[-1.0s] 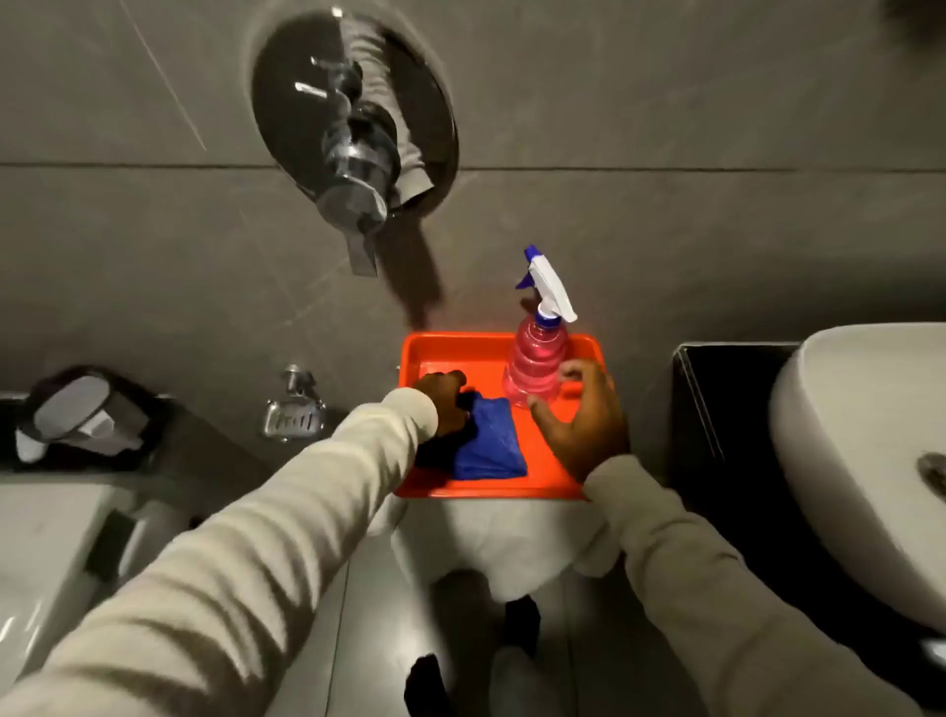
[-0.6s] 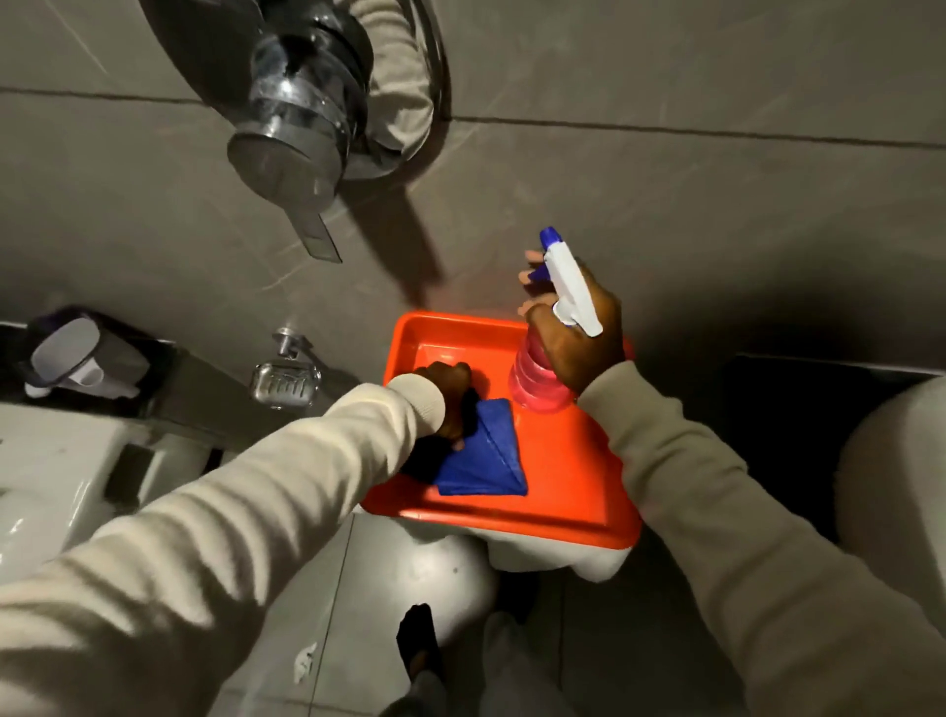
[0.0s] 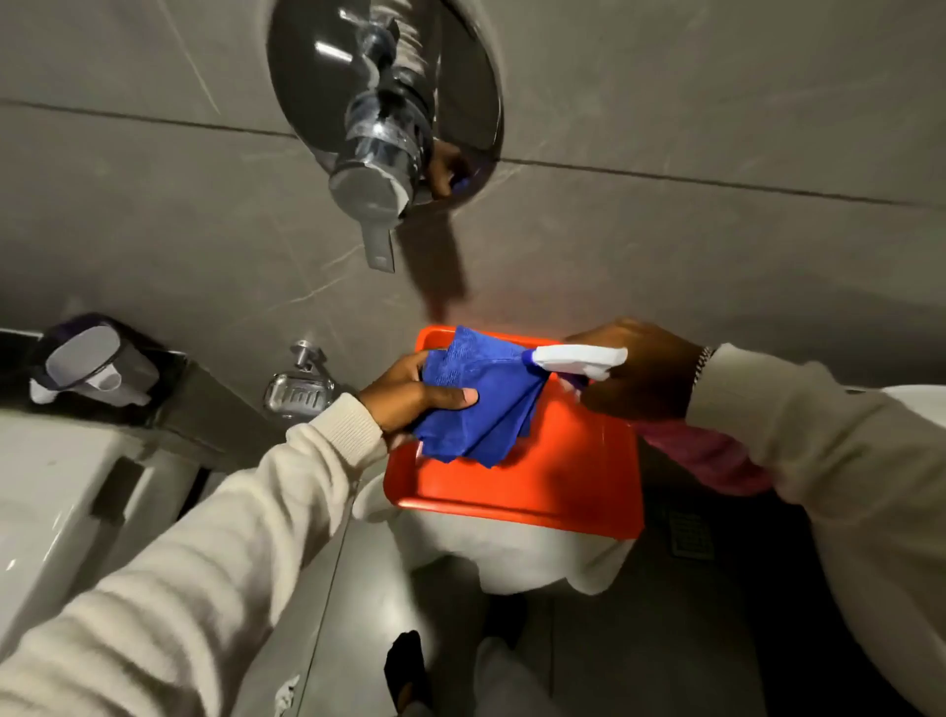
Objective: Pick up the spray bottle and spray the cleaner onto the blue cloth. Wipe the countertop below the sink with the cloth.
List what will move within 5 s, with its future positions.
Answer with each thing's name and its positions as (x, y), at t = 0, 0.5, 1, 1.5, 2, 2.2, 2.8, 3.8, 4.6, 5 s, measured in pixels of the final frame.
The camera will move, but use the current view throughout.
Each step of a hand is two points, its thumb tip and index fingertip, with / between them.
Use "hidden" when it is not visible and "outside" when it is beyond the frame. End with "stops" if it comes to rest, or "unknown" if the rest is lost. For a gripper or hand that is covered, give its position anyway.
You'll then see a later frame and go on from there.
pink spray bottle: (668, 429) (689, 479) (688, 465) (568, 353) (561, 380) stops
blue cloth: (480, 396) (485, 422) (488, 409) (458, 415) (552, 461) (712, 594) outside outside outside outside
left hand: (474, 407)/(476, 377) (472, 434)/(483, 392) (477, 420)/(485, 374) (451, 431)/(448, 384) (532, 471)/(546, 424) (691, 582)/(695, 544) outside outside outside outside
right hand: (578, 384)/(556, 374) (541, 440)/(529, 381) (564, 422)/(554, 389) (567, 309)/(565, 282) (640, 403)/(630, 389) (791, 585)/(687, 521) outside outside outside outside

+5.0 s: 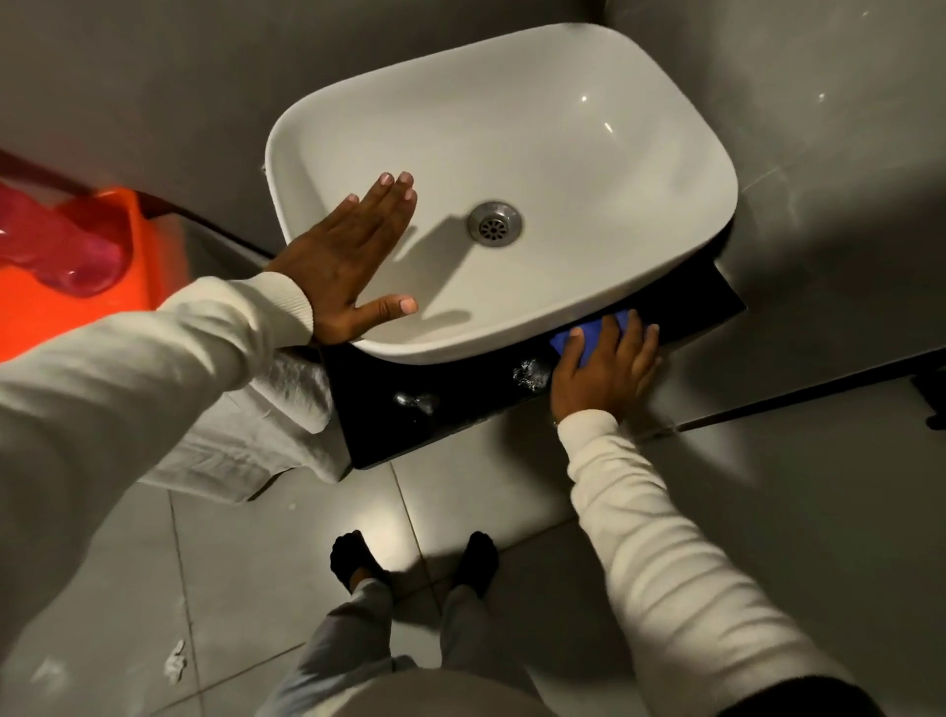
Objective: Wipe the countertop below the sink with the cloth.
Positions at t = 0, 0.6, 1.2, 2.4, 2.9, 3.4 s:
blue cloth: (590, 339) (531, 360) (413, 403) (319, 346) (280, 295) (303, 342)
left hand: (413, 300)/(411, 197) (378, 263)/(394, 163) (356, 232)/(381, 135) (318, 169)/(364, 88) (327, 181)/(375, 121) (299, 345)/(303, 302)
right hand: (580, 333)/(604, 322) (535, 352)/(573, 341) (412, 404)/(444, 384) (290, 332)/(326, 314) (283, 312)/(299, 273) (289, 364)/(325, 317)

